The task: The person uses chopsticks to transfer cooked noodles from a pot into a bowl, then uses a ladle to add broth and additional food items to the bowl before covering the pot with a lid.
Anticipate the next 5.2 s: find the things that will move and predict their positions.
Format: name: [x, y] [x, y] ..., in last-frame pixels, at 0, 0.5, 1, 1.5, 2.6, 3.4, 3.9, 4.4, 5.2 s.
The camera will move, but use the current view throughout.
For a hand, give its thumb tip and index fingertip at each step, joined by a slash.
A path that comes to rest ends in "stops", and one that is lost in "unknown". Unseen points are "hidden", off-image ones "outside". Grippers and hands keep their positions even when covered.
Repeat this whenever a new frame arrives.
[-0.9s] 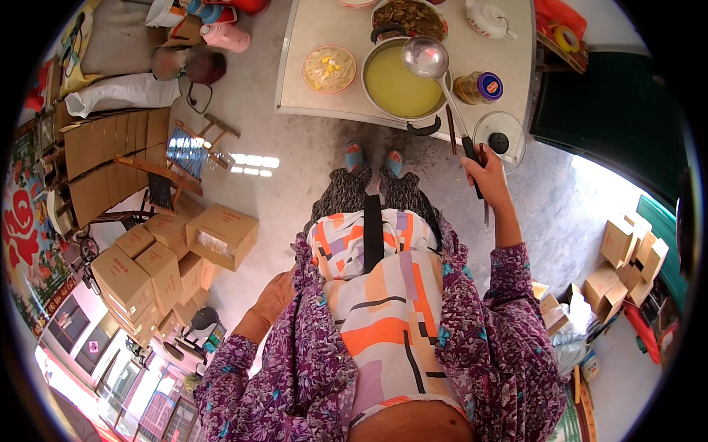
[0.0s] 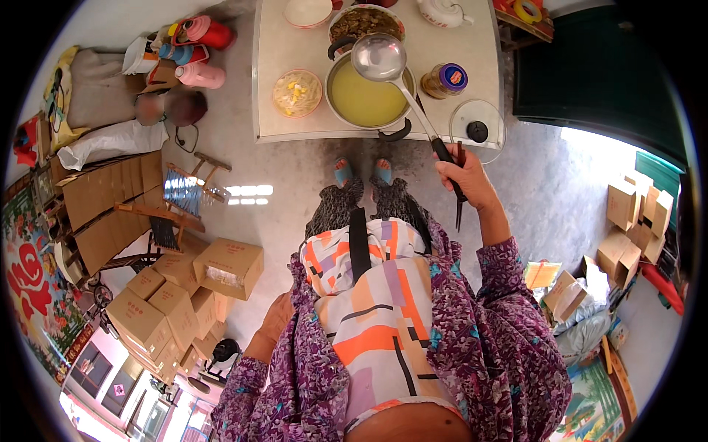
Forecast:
steel ladle with black handle: [413, 104] [415, 102] [426, 106] [430, 71] [325, 33] [325, 44] [306, 36] stops
pair of dark wooden chopsticks: [459, 188] [475, 190] [490, 193] [457, 148] hidden hidden [312, 88] [407, 151] [467, 198]
left hand: [304, 311]/[309, 292] [300, 305]/[305, 287] [288, 302]/[293, 288] [297, 311]/[303, 299] unknown
right hand: [436, 167]/[437, 157] [444, 164]/[446, 154] [453, 168]/[458, 159] [446, 128]/[446, 127] [310, 60]/[323, 63] [306, 66]/[311, 71] [329, 55]/[326, 66] [440, 185]/[424, 170] [498, 176]/[491, 177]

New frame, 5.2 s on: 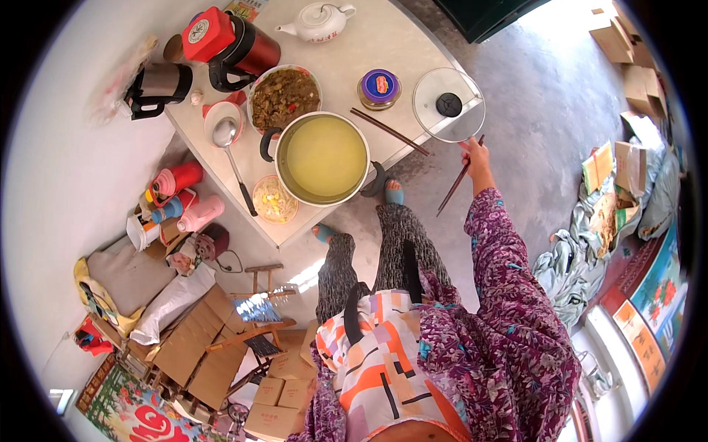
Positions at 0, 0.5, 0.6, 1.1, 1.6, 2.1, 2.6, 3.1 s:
pair of dark wooden chopsticks: [460, 177] [465, 166] [469, 163] [522, 191] [488, 216] [472, 207] [514, 244] [515, 251]
glass pot lid with black knob: [448, 105] [446, 101] [447, 104] [480, 147] [412, 258] [400, 227] [307, 160] [313, 154]
right hand: [471, 135]/[467, 140] [463, 128]/[461, 128] [467, 128]/[466, 127] [520, 159]/[513, 153] [479, 197]/[460, 190] [454, 176]/[440, 179] [504, 204]/[496, 208] [503, 214]/[498, 216]

